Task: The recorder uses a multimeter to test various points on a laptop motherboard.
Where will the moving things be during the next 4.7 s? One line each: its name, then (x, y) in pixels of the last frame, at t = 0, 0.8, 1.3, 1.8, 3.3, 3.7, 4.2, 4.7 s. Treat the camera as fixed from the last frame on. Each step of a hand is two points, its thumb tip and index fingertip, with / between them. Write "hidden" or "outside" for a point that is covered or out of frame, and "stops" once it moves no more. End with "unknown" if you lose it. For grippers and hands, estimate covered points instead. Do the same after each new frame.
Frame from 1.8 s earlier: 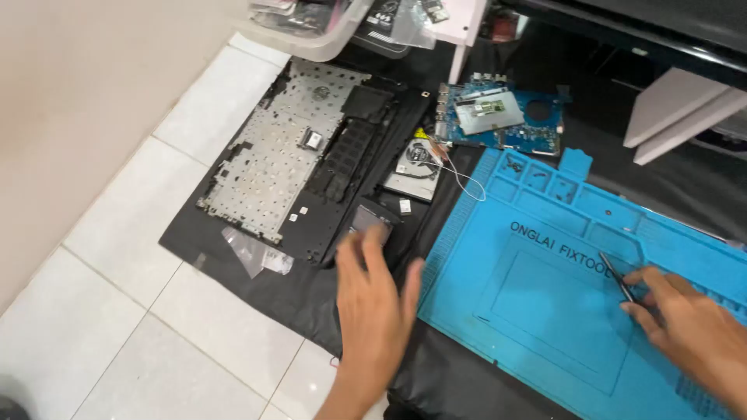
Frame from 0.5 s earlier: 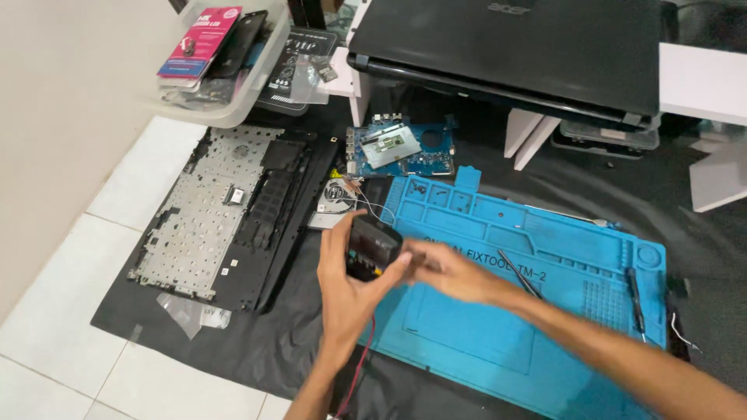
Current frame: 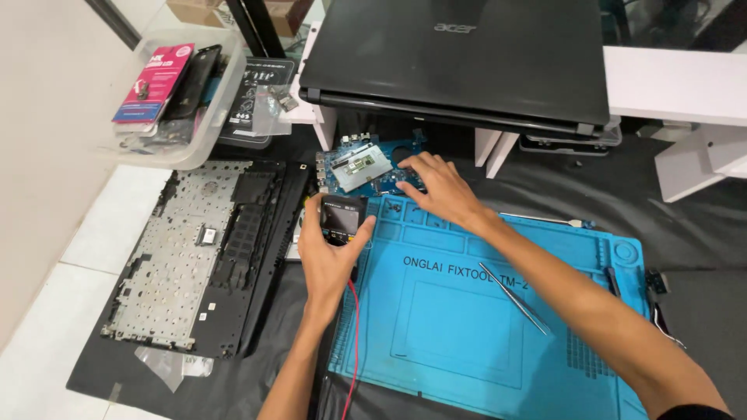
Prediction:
black digital multimeter: (342, 222) (333, 229) (283, 249) (254, 274) (335, 266) (190, 265) (314, 250) (330, 257)
silver touchpad module: (361, 167) (354, 177) (309, 198) (253, 222) stops
red test probe with lead: hidden hidden hidden hidden hidden hidden (579, 375) (560, 379)
left hand: (372, 220)/(332, 196) (360, 223)/(314, 205) (312, 238)/(263, 221) (280, 265)/(255, 243) (328, 252)/(325, 232) (177, 261)/(150, 249) (313, 247)/(293, 222) (331, 290)/(310, 228)
right hand: (398, 188)/(402, 168) (368, 200)/(350, 152) (323, 225)/(311, 176) (282, 242)/(272, 216) (398, 355)/(366, 390) (461, 286)/(467, 318) (504, 264)/(460, 234) (383, 279)/(378, 251)

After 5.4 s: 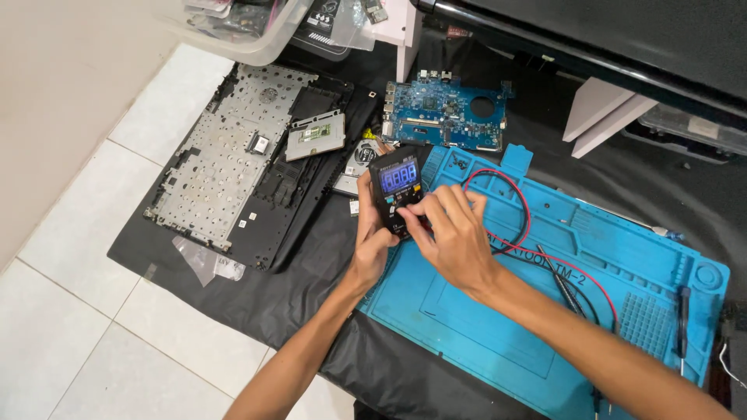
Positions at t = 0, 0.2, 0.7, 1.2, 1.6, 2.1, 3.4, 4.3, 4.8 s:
black digital multimeter: (398, 194) (399, 193) (394, 194) (393, 193) (392, 190) (388, 204) (356, 227) (376, 242) (353, 226)
blue laptop motherboard: (445, 113) (445, 113) (445, 113) (445, 113) (445, 113) (445, 113) (504, 154) (610, 227) (617, 240)
left hand: (391, 241)/(382, 164) (391, 244)/(380, 164) (387, 240)/(378, 164) (385, 237)/(378, 165) (387, 234)/(375, 165) (389, 211)/(376, 168) (373, 226)/(355, 192) (424, 279)/(393, 256) (375, 208)/(301, 196)
right hand: (402, 216)/(415, 215) (401, 213)/(417, 214) (402, 220)/(418, 214) (401, 217)/(417, 214) (399, 212)/(412, 214) (422, 180)/(441, 187) (508, 214)/(540, 166) (625, 297)/(664, 241) (633, 314)/(674, 253)

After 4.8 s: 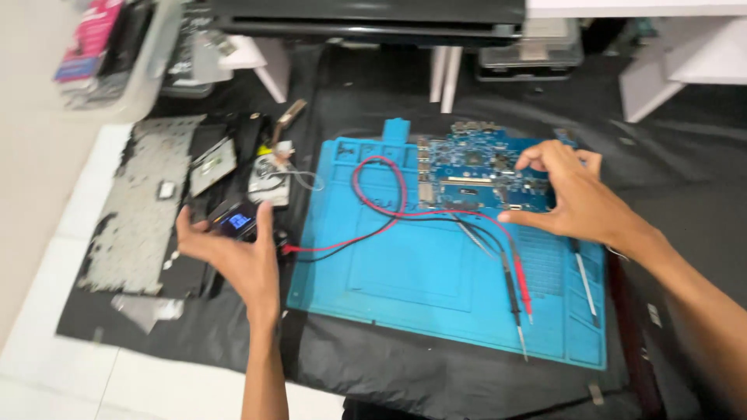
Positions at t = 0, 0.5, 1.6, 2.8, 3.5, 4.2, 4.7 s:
black digital multimeter: (243, 225) (256, 221) (265, 213) stops
blue laptop motherboard: (488, 170) (456, 174) (503, 163) (561, 132) (457, 237) (460, 226) (460, 226)
red test probe with lead: (522, 283) (522, 283) (530, 276) (477, 212) (239, 386) (465, 226) (405, 215)
black test probe with lead: (512, 294) (512, 294) (535, 318) hidden (259, 356) (472, 247) (568, 232)
left hand: (263, 205)/(187, 212) (272, 203)/(237, 190) (528, 296)/(539, 292) (475, 200)/(485, 183) (278, 375)/(275, 341) (469, 236)/(468, 211) (385, 238)/(419, 199)
right hand: (504, 227)/(522, 165) (477, 228)/(493, 168) (517, 218)/(541, 155) (572, 198)/(609, 133) (469, 289)/(488, 237) (494, 260)/(496, 222) (597, 229)/(565, 241)

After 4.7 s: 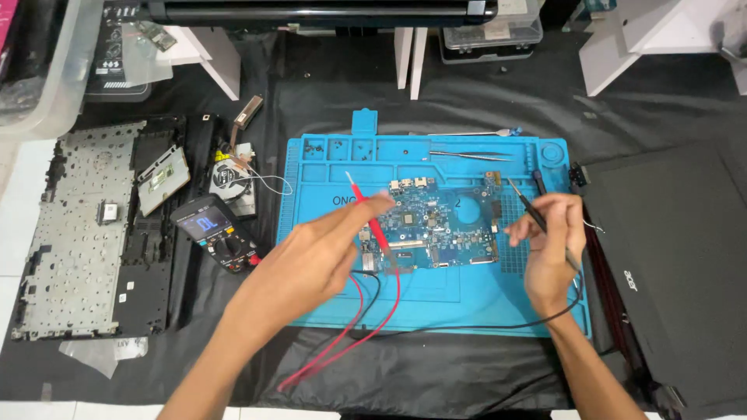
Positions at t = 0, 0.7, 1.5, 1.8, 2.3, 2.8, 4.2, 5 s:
red test probe with lead: (371, 218) (389, 199) (393, 206) (394, 207) (393, 208) (393, 206) (356, 179) (358, 179)
black test probe with lead: (533, 213) (500, 206) (484, 196) (486, 195) (483, 201) (480, 202) (476, 212) (474, 211)
left hand: (353, 247)/(385, 200) (401, 205)/(411, 201) (411, 210)/(411, 205) (413, 212)/(412, 208) (410, 211)/(407, 208) (410, 211)/(407, 208) (374, 181)/(375, 179) (377, 181)/(376, 179)
right hand: (561, 207)/(531, 221) (470, 202)/(465, 189) (459, 206)/(463, 197) (460, 205)/(462, 199) (455, 207)/(461, 203) (452, 208)/(459, 202) (444, 216)/(453, 205) (442, 221)/(452, 207)

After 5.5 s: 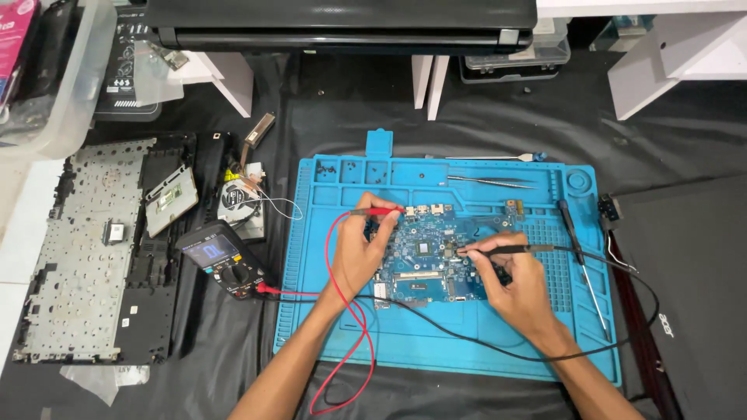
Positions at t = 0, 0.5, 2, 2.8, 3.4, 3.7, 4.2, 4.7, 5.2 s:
black test probe with lead: (505, 250) (501, 250) (505, 242) (495, 238) (505, 190) (502, 194) (495, 200) (495, 273) (499, 279)
right hand: (474, 257)/(483, 245) (470, 259)/(476, 248) (472, 255)/(483, 244) (473, 250)/(473, 242) (474, 206)/(482, 195) (474, 208)/(481, 197) (467, 210)/(475, 202) (514, 256)/(496, 244) (480, 310)/(500, 265)

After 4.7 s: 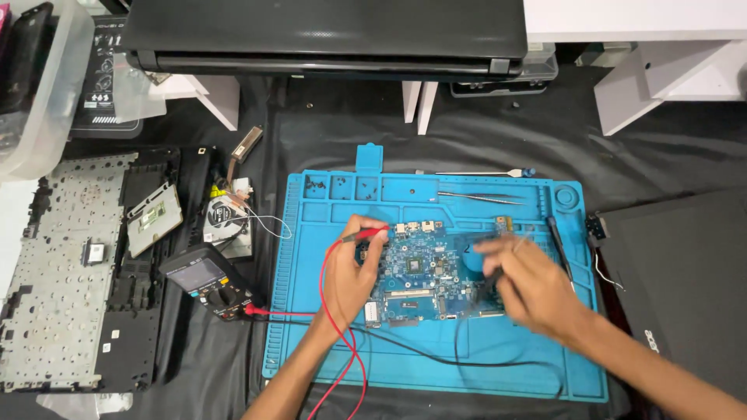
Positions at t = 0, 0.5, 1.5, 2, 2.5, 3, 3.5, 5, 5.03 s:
blue laptop motherboard: (433, 273) (433, 269) (419, 247) stops
red test probe with lead: (364, 233) (361, 223) (315, 235) (319, 233) (320, 232) (321, 232) (319, 232) (342, 240) (342, 240)
black test probe with lead: (487, 289) (491, 296) (490, 233) (446, 207) (449, 208) (450, 208) (432, 224) stops
left hand: (382, 232)/(381, 229) (380, 226)/(377, 222) (336, 234)/(338, 235) (337, 233)/(338, 231) (340, 233)/(342, 231) (341, 233)/(344, 230) (340, 234)/(339, 230) (358, 242)/(356, 235) (358, 242)/(356, 235)
right hand: (505, 272)/(488, 260) (472, 327)/(493, 281) (463, 211)/(454, 204) (418, 219)/(410, 223) (421, 222)/(417, 213) (418, 225)/(414, 216) (403, 236)/(398, 227) stops

